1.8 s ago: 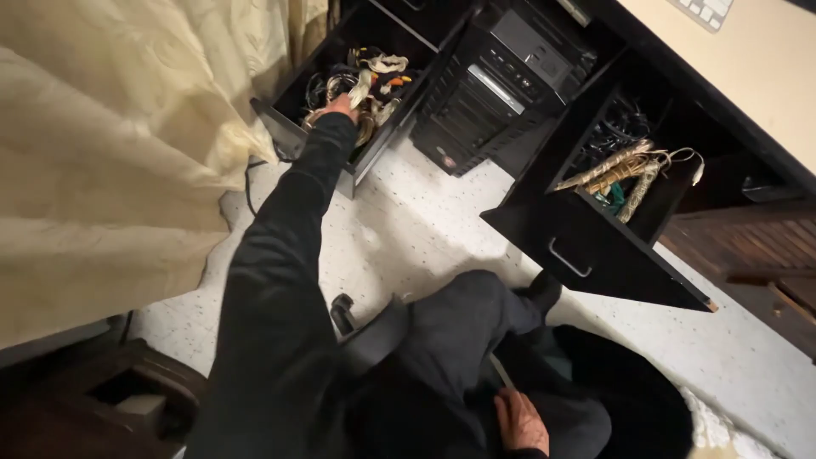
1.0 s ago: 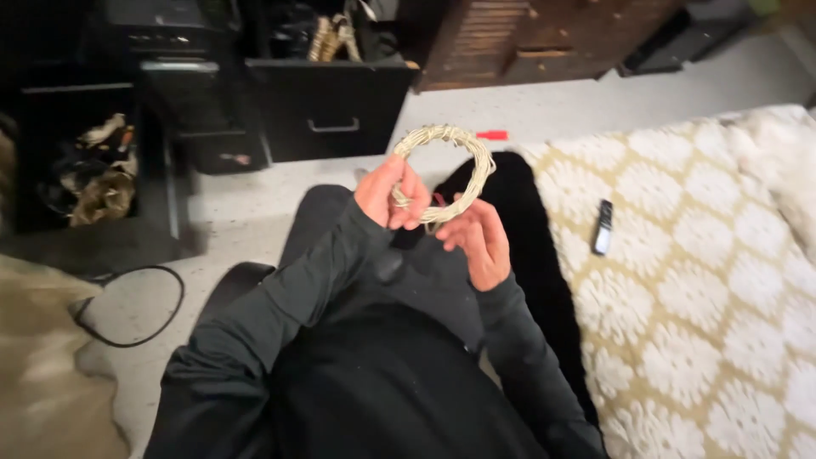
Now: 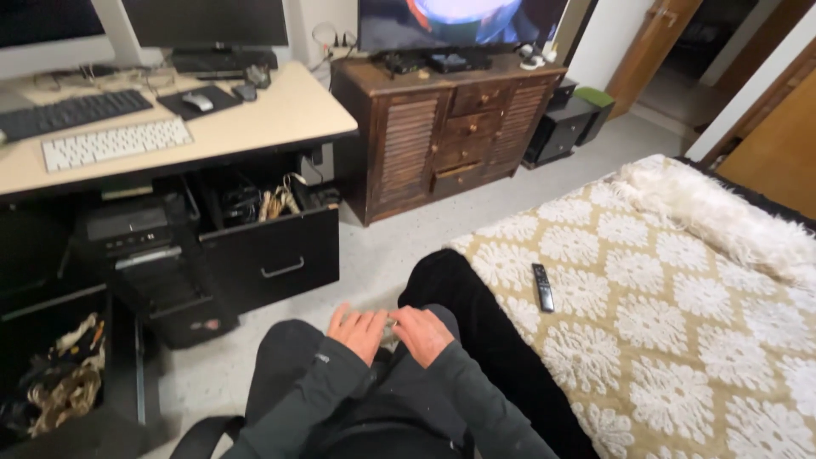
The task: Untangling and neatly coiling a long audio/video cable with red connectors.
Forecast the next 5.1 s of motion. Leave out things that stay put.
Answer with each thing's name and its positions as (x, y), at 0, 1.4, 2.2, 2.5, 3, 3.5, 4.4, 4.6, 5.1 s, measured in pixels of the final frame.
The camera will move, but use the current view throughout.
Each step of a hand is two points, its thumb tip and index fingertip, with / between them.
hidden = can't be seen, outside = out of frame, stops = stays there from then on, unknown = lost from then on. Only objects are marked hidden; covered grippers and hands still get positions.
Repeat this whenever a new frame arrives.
coiled beige cable with red connector: (389, 328) (396, 348) (385, 384) (385, 387) (412, 401) (396, 371) (392, 348) (390, 344) (380, 350)
left hand: (379, 331)/(386, 309) (400, 350)/(398, 336) (385, 345)/(390, 364) (388, 365)/(388, 372) (407, 407)/(405, 394) (387, 350)/(401, 358) (392, 347)/(393, 355) (386, 347)/(389, 355) (382, 350)/(376, 351)
right hand: (395, 329)/(392, 316) (409, 347)/(403, 331) (401, 356)/(398, 345) (404, 356)/(401, 352) (411, 339)/(400, 342) (401, 350)/(392, 347) (403, 347)/(404, 346) (394, 355)/(396, 355) (402, 351)/(399, 352)

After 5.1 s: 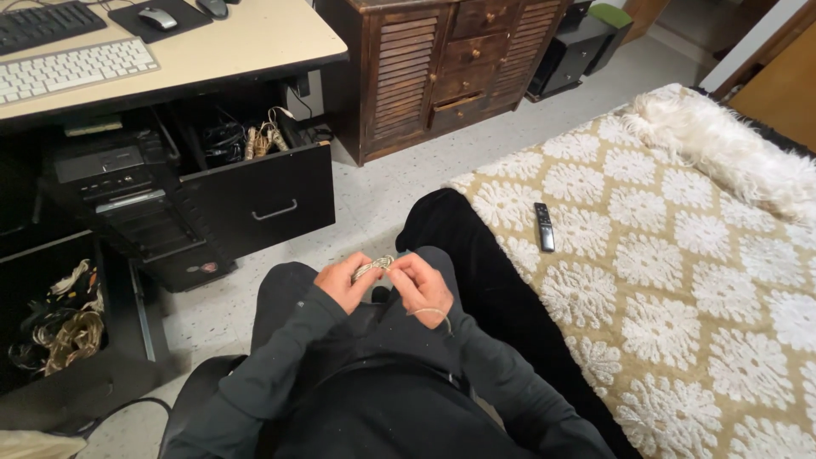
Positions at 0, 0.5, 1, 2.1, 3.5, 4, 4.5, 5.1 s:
coiled beige cable with red connector: (376, 270) (399, 299) (384, 283) (376, 266) (363, 266) (392, 261) (387, 284) (381, 284)
left hand: (378, 271)/(371, 272) (399, 299)/(398, 281) (376, 269)/(378, 274) (365, 260)/(378, 267) (358, 251)/(364, 258) (384, 270)/(391, 266) (388, 274)/(387, 278) (373, 283)/(368, 270)
right hand: (398, 269)/(395, 271) (407, 262)/(406, 260) (398, 303)/(396, 295) (392, 274)/(389, 273) (433, 246)/(424, 241) (400, 270)/(395, 267) (402, 270)/(394, 270) (417, 260)/(417, 255)

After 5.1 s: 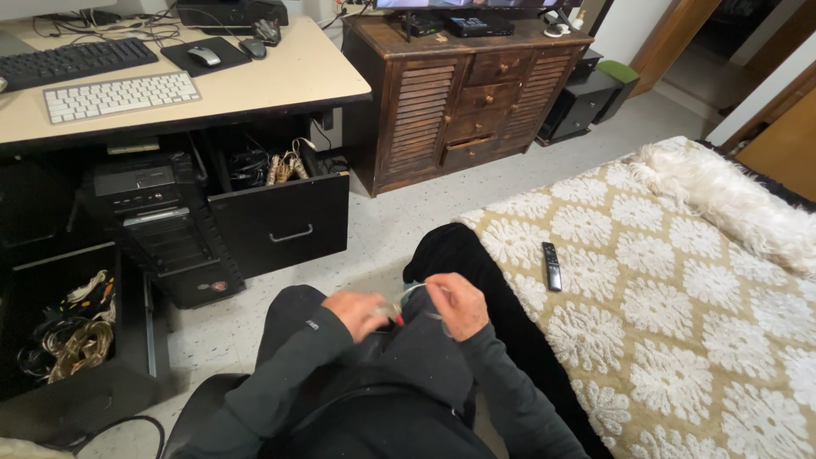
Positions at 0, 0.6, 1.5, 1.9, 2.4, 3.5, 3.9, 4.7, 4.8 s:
coiled beige cable with red connector: (389, 312) (406, 324) (390, 295) (396, 306) (392, 303) (381, 294) (393, 294) (376, 303) (372, 302)
left hand: (381, 310)/(377, 297) (407, 322)/(403, 312) (392, 295)/(390, 299) (387, 290)/(394, 307) (390, 298)/(387, 296) (385, 291)/(386, 302) (391, 300)/(398, 305) (374, 286)/(376, 296) (373, 284)/(368, 292)
right hand: (426, 291)/(426, 285) (407, 334)/(404, 317) (395, 322)/(401, 298) (396, 325)/(398, 322) (401, 333)/(388, 335) (457, 281)/(450, 274) (402, 313)/(406, 305) (410, 313)/(402, 322) (416, 309)/(405, 317)

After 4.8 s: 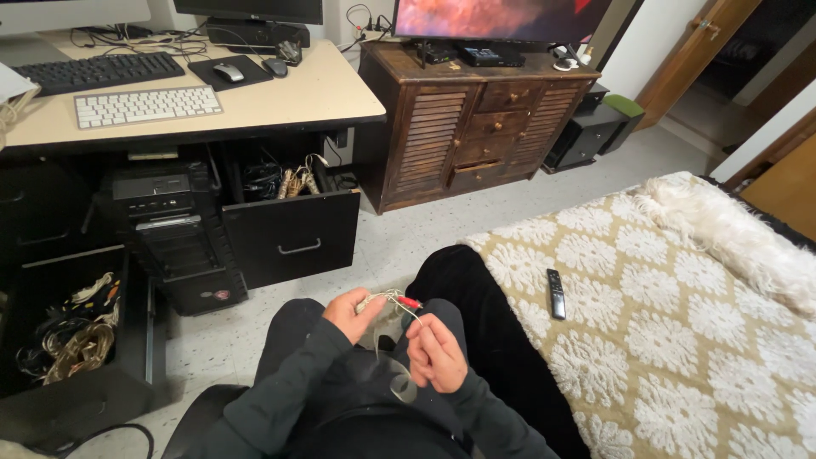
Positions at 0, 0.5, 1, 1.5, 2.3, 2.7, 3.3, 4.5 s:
coiled beige cable with red connector: (381, 317) (400, 351) (420, 357) (388, 306) (384, 313) (374, 321) (419, 358) (403, 309)
left hand: (382, 300)/(377, 308) (393, 352)/(390, 338) (417, 356)/(419, 339) (395, 310)/(395, 319) (373, 297)/(382, 304) (380, 320)/(375, 300) (419, 357)/(420, 346) (410, 319)/(407, 325)
right hand: (425, 327)/(414, 335) (476, 293)/(462, 298) (421, 318)/(413, 317) (418, 329)/(415, 315) (424, 333)/(414, 345) (471, 321)/(462, 332) (406, 312)/(408, 309) (421, 325)/(413, 321)

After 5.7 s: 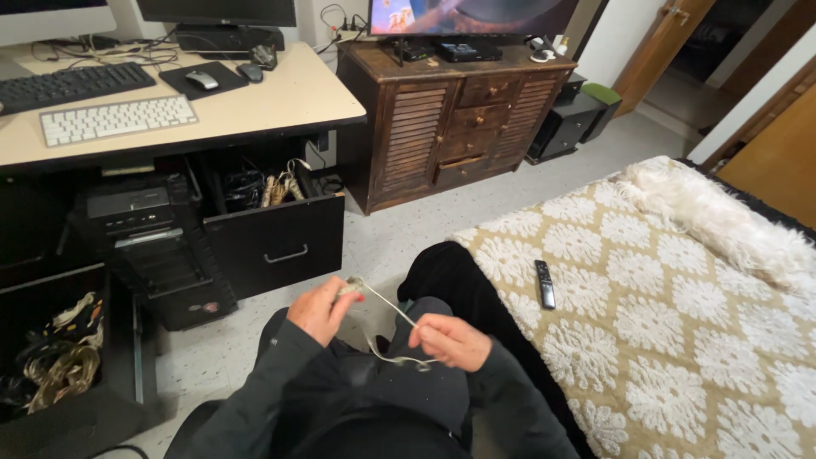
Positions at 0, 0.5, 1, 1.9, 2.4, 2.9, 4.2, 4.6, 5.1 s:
coiled beige cable with red connector: (351, 291) (417, 376) (401, 350) (396, 328) (372, 346) (360, 301) (416, 372) (373, 322) (380, 321)
left hand: (355, 295)/(352, 296) (413, 398)/(425, 374) (408, 351)/(414, 341) (394, 325)/(404, 340) (373, 315)/(379, 333) (367, 305)/(351, 301) (402, 351)/(409, 351) (361, 301)/(369, 313) (379, 319)/(378, 323)
right hand: (428, 328)/(421, 343) (443, 291)/(441, 290) (402, 330)/(399, 321) (392, 350)/(383, 335) (400, 335)/(390, 335) (415, 339)/(410, 359) (407, 336)/(393, 330) (418, 313)/(416, 299) (381, 349)/(379, 333)

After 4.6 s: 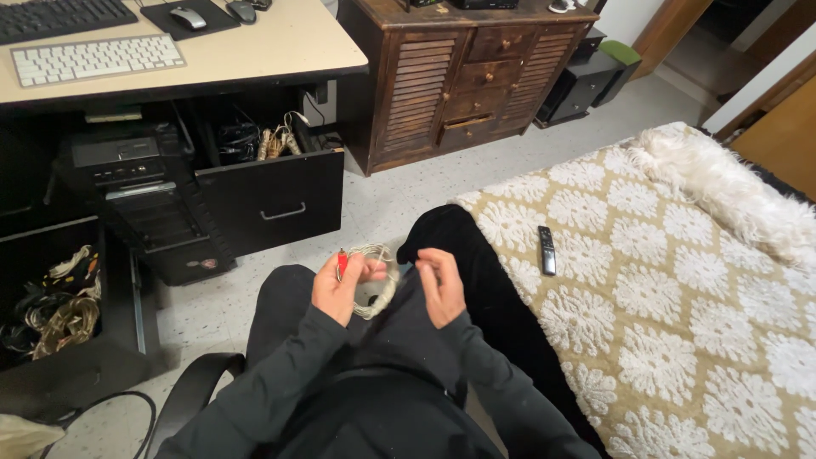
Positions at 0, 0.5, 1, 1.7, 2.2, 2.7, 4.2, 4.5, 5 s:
coiled beige cable with red connector: (372, 280) (379, 280) (366, 272) (383, 311) (400, 299) (389, 283) (385, 287) (368, 282) (338, 275)
left hand: (360, 260)/(368, 271) (378, 278)/(377, 282) (351, 253)/(355, 257) (375, 312)/(374, 306) (383, 285)/(385, 296) (393, 289)/(391, 281) (385, 287)/(385, 295) (368, 269)/(361, 265) (344, 272)/(337, 264)
right hand: (418, 274)/(415, 259) (379, 308)/(378, 292) (441, 268)/(429, 280) (443, 258)/(443, 262) (398, 293)/(392, 285) (405, 288)/(399, 283) (412, 289)/(400, 295) (413, 296)/(393, 300) (437, 277)/(426, 290)

